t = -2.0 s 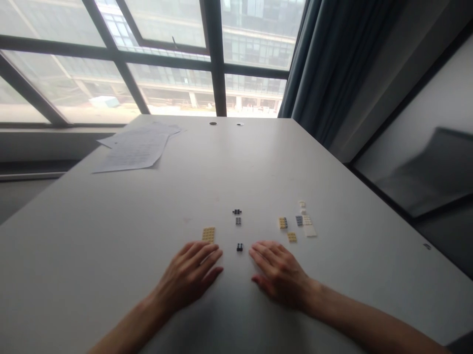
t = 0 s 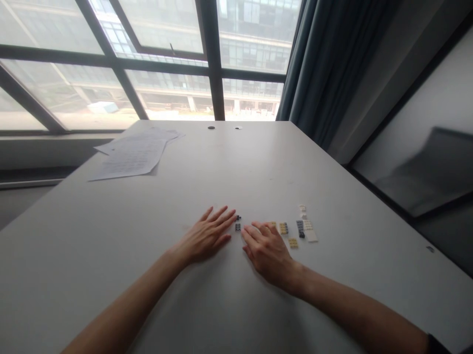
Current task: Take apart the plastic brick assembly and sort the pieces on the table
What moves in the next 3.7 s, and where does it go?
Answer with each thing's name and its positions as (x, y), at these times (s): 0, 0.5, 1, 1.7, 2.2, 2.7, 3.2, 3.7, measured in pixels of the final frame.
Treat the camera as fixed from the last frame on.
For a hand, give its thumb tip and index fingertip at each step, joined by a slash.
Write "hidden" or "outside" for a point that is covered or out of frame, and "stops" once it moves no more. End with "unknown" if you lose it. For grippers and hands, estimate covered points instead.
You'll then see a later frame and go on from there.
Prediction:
large tan plate: (273, 226) (273, 226) (273, 226) (273, 226) (273, 226) (273, 226) (273, 226) (206, 244)
black axle piece: (237, 217) (243, 210) (279, 201) (290, 207) (290, 207) (290, 207) (290, 207) hidden
small gray plate: (238, 227) (247, 222) (292, 213) (294, 218) (294, 218) (294, 218) hidden hidden
left hand: (229, 236)/(237, 217) (239, 225)/(245, 212) (281, 215)/(281, 201) (234, 192)/(244, 187) unknown
right hand: (244, 247)/(240, 232) (245, 235)/(245, 226) (290, 231)/(289, 215) (311, 218)/(307, 210) (320, 279)/(292, 208) (258, 327)/(235, 269) (287, 251)/(289, 216) (211, 263)/(202, 233)

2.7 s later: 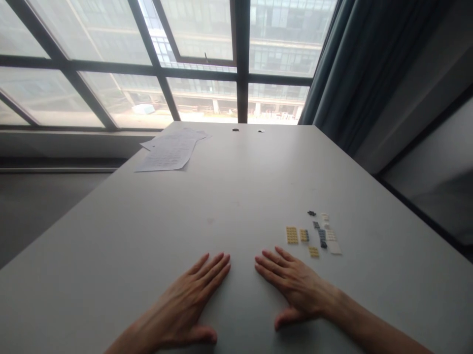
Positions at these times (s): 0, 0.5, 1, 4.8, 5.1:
large tan plate: (292, 235) (292, 235) (229, 239) hidden hidden
pile of plastic bricks: hidden hidden (236, 236) (160, 258) (163, 251)
left hand: (215, 344)/(232, 267) (210, 289)/(221, 258) (211, 268)/(204, 231) outside (128, 322)/(103, 286)
right hand: (276, 328)/(255, 267) (307, 258)/(311, 222) (232, 258)/(225, 227) (164, 241)/(166, 229) (187, 249)/(187, 229)

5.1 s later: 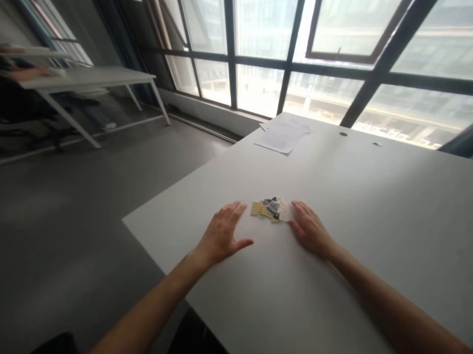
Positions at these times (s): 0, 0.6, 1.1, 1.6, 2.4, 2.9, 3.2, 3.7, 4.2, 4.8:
pile of plastic bricks: (271, 209) (280, 207) (282, 202) (287, 201) (288, 195) stops
left hand: (251, 243)/(245, 210) (282, 217)/(284, 195) (284, 214)/(287, 194) (293, 207)/(296, 198) (291, 192)/(291, 188) (279, 185)/(277, 182) (264, 176)/(260, 176) stops
right hand: (290, 220)/(290, 203) (288, 214)/(289, 197) (293, 215)/(291, 215) (325, 237)/(320, 229) (401, 295)/(387, 278) (427, 318)/(412, 302) (444, 320)/(439, 320) (449, 322)/(451, 331) (447, 318)/(448, 325) (444, 320)/(441, 322)

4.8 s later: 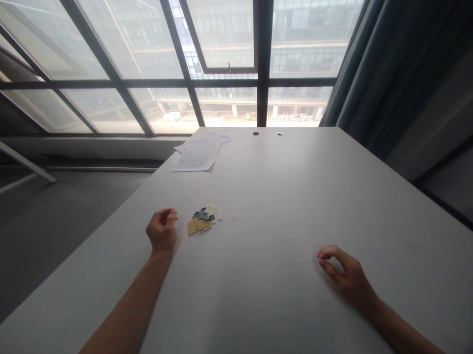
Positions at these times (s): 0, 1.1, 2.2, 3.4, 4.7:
left hand: (174, 211)/(172, 211) (174, 212)/(172, 211) (174, 213)/(172, 211) (156, 209)/(150, 201) (256, 303)/(264, 243)
right hand: (324, 261)/(323, 263) (327, 262)/(321, 261) (325, 261)/(328, 265) (373, 231)/(362, 225) (317, 326)/(298, 257)

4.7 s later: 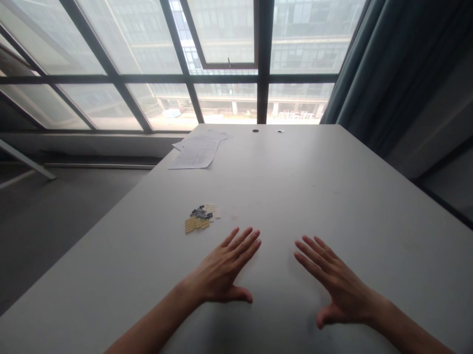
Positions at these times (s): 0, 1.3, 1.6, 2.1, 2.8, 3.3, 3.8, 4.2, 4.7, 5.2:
pile of plastic bricks: (201, 217) (201, 217) (209, 217) (243, 212) (258, 217) stops
left hand: (253, 303)/(262, 242) (253, 302)/(262, 254) (220, 228)/(215, 212) (248, 220)/(247, 203) (246, 225)/(248, 211) (252, 224)/(253, 208) (246, 218)/(249, 211) (252, 224)/(250, 202) (257, 229)/(258, 205) (247, 222)/(250, 212)
right hand: (314, 325)/(296, 256) (303, 315)/(285, 267) (301, 289)/(292, 273) (292, 274)/(284, 258) (265, 233)/(270, 207) (262, 231)/(262, 208) (264, 228)/(266, 206) (264, 229)/(266, 206) (267, 226)/(267, 206) (273, 223)/(269, 209)

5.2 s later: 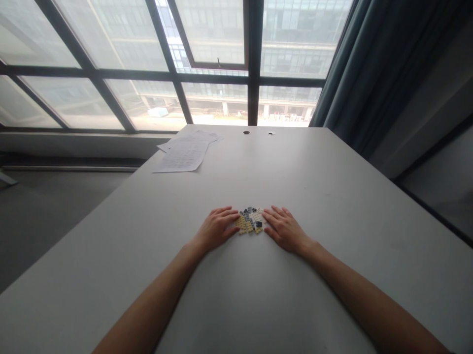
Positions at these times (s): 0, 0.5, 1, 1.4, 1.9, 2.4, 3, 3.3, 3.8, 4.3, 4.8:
narrow tan plate: hidden hidden hidden hidden hidden (235, 215) (234, 212) (235, 214) (240, 216) (243, 221) (244, 224)
left hand: (239, 228)/(241, 217) (239, 226)/(241, 217) (239, 228)/(240, 219) (234, 227)/(240, 217) (236, 224)/(239, 216) (232, 218)/(231, 218) (229, 216)/(233, 211) (231, 214)/(233, 216) (244, 221)/(238, 219) (248, 228)/(244, 213) (245, 225)/(243, 217)
right hand: (266, 227)/(261, 214) (266, 227)/(262, 213) (264, 228)/(262, 217) (262, 231)/(258, 219) (258, 236)/(251, 224) (262, 235)/(256, 221) (263, 233)/(258, 221) (263, 233)/(258, 221) (253, 232)/(251, 221) (249, 229)/(251, 231) (252, 231)/(253, 234)

